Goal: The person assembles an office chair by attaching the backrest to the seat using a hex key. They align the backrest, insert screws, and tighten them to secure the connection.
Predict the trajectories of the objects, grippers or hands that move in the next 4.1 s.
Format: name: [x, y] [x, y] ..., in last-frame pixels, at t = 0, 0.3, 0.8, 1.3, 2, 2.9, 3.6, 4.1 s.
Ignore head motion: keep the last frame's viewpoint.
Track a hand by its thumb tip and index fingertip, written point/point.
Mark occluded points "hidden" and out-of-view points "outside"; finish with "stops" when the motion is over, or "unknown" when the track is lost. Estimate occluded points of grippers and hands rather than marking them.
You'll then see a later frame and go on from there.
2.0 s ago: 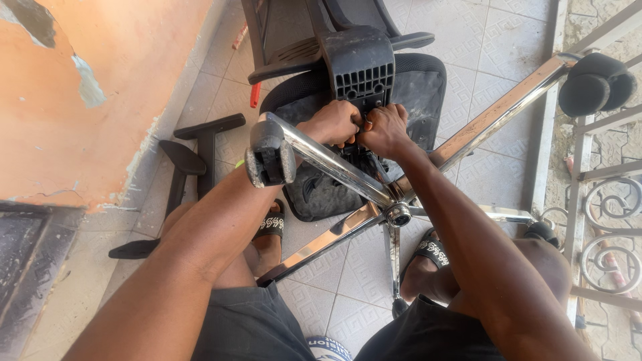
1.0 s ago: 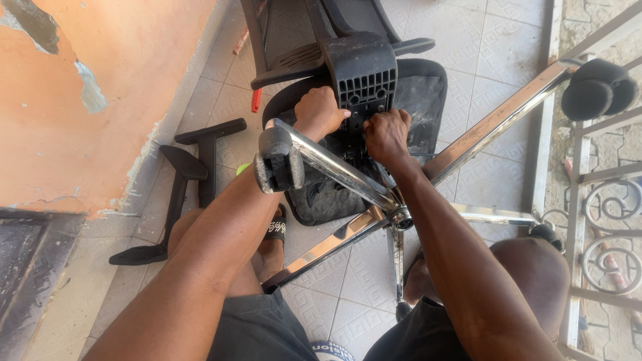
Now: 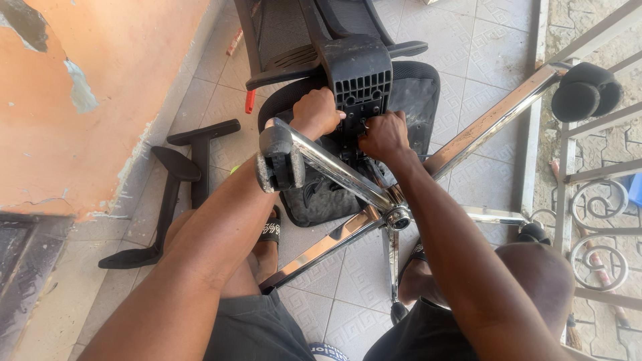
right hand: [362, 137]/[369, 135] [362, 126]/[367, 136] [358, 130]/[370, 132] [356, 127]/[372, 133] [363, 127]/[380, 124] [363, 125]/[371, 124] [359, 127]/[372, 131] [367, 131]/[380, 144]

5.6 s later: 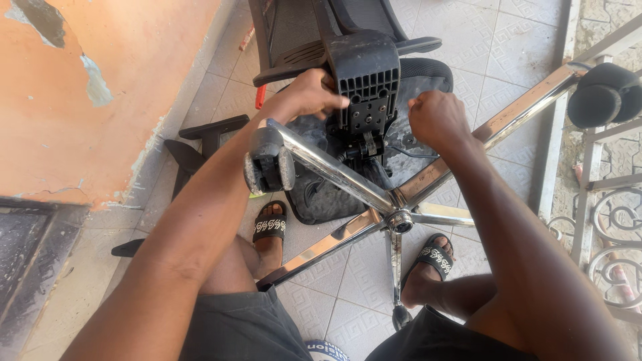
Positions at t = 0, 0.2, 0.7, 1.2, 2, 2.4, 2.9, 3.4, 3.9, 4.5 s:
black office chair with chrome base: [365, 150] [364, 148] [362, 144] [365, 145] [368, 142] [378, 147] [376, 145] [355, 144] [347, 140] [352, 148]
silver hex key: hidden hidden [391, 70] [400, 74] [415, 83] [446, 88] [442, 90] [407, 76] [390, 66] [407, 76]
left hand: [344, 104]/[330, 88] [351, 61]/[340, 75] [355, 51]/[349, 69] [364, 60]/[360, 71] [380, 72]/[379, 74] [417, 74]/[409, 83] [412, 73]/[405, 79] [356, 75]/[355, 80] [286, 133]/[260, 141] [289, 144]/[275, 119]
right hand: [409, 99]/[412, 118] [407, 76]/[402, 96] [415, 45]/[405, 52] [427, 44]/[417, 61] [445, 47]/[436, 64] [477, 58]/[469, 74] [468, 63]/[465, 75] [417, 42]/[413, 62] [415, 35]/[402, 50] [428, 45]/[417, 61]

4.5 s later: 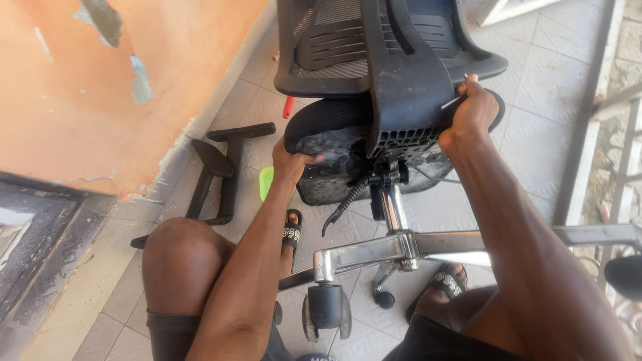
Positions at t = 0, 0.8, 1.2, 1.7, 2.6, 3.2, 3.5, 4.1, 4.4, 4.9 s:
black office chair with chrome base: [387, 165] [405, 171] [416, 176] [424, 177] [416, 178] [425, 175] [428, 176] [436, 175] [425, 170] [435, 172]
silver hex key: [452, 100] hidden hidden hidden hidden hidden hidden [548, 141] [522, 137] [492, 133]
left hand: [321, 154]/[310, 129] [386, 145]/[375, 145] [419, 156]/[428, 136] [464, 141]/[474, 135] [465, 130]/[473, 127] [375, 152]/[370, 114] [382, 151]/[366, 120] [414, 149]/[395, 130] [391, 143]/[376, 115] [381, 153]/[363, 114]
right hand: [479, 71]/[466, 86] [542, 129]/[531, 120] [551, 160]/[536, 148] [566, 179]/[544, 164] [576, 135]/[551, 133] [512, 93]/[505, 104] [526, 100]/[517, 109] [566, 102]/[549, 119] [537, 98]/[524, 118] [493, 102]/[487, 122]

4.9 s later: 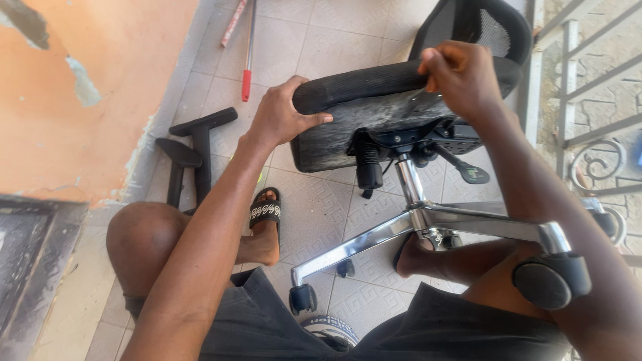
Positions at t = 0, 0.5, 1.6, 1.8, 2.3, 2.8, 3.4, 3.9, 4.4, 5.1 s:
silver hex key: [433, 85] [386, 99] [312, 95] [272, 127] [208, 170] [238, 172] [265, 174] hidden hidden [379, 92]
black T-shaped armrest: [176, 183] [176, 183] [176, 183] [176, 183] [176, 183] [170, 183] [152, 183] [155, 137] [165, 112] [308, 61]
left hand: [334, 123]/[312, 89] [303, 130]/[291, 93] [247, 141]/[229, 119] [210, 147]/[197, 138] [156, 190]/[148, 187] [198, 181]/[182, 178] [185, 189]/[167, 188] [188, 131]/[172, 130] [191, 103]/[194, 110] outside
right hand: [428, 54]/[427, 75] [376, 64]/[385, 82] [283, 76]/[299, 87] [229, 115]/[250, 123] [194, 163]/[198, 167] [224, 159]/[231, 158] [262, 175]/[268, 179] [253, 178]/[255, 172] [240, 171]/[245, 181] [387, 66]/[367, 81]

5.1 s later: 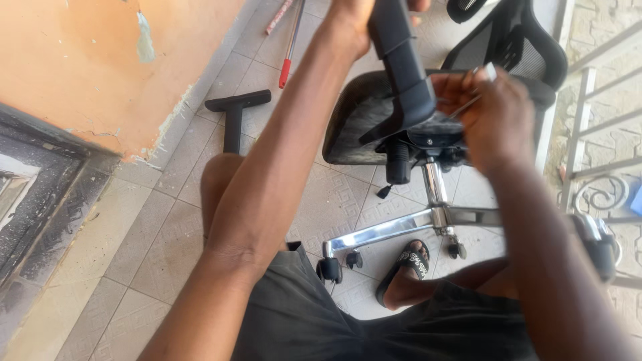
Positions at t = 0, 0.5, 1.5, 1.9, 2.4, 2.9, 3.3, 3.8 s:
black office chair with chrome base: [429, 145] [429, 145] [448, 170] [450, 170] [447, 168] [449, 163] [451, 161] [448, 157]
silver hex key: [468, 101] [592, 105] hidden hidden hidden hidden [557, 175] [528, 162]
black T-shaped armrest: [399, 55] [555, 114] [556, 110] [555, 112] [563, 112] [577, 114] [600, 116] [590, 112]
left hand: outside [556, 53]/[548, 68] [492, 170]/[523, 107] [494, 161]/[518, 109] [497, 155]/[515, 109] [497, 146]/[515, 116] [494, 147]/[513, 115] [484, 131]/[574, 99]
right hand: [485, 78]/[460, 88] [603, 68]/[562, 84] [606, 70]/[589, 74] [603, 75]/[586, 80] [592, 70]/[574, 76] [592, 80]/[576, 89] [553, 153]/[542, 165] [547, 145]/[533, 149]

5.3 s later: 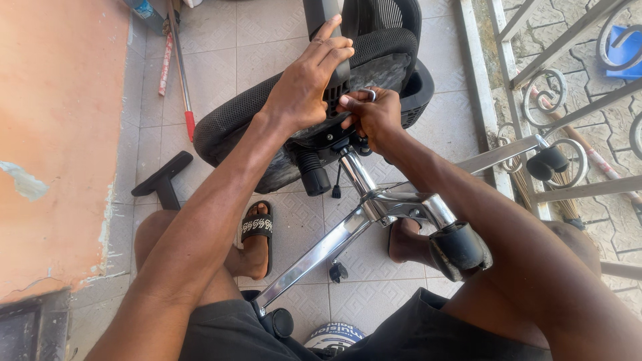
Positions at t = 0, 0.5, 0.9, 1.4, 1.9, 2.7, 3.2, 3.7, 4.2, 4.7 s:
silver hex key: [372, 95] [369, 92] [367, 92] [364, 97] [365, 95] [367, 96] [369, 96] [374, 86] [379, 77] [377, 86]
left hand: [325, 91]/[351, 54] [323, 90]/[355, 53] [328, 98]/[356, 57] [325, 95]/[353, 55] [316, 88]/[351, 55] [322, 90]/[352, 56] [329, 103]/[293, 29] [335, 110]/[314, 61] [334, 109]/[315, 62] [340, 114]/[310, 60]
right hand: [344, 99]/[347, 101] [345, 101]/[356, 102] [345, 98]/[358, 101] [347, 99]/[348, 106] [350, 97]/[351, 103] [352, 99]/[359, 105] [355, 95]/[354, 102] [356, 90]/[353, 102] [359, 90]/[361, 83] [353, 91]/[357, 93]

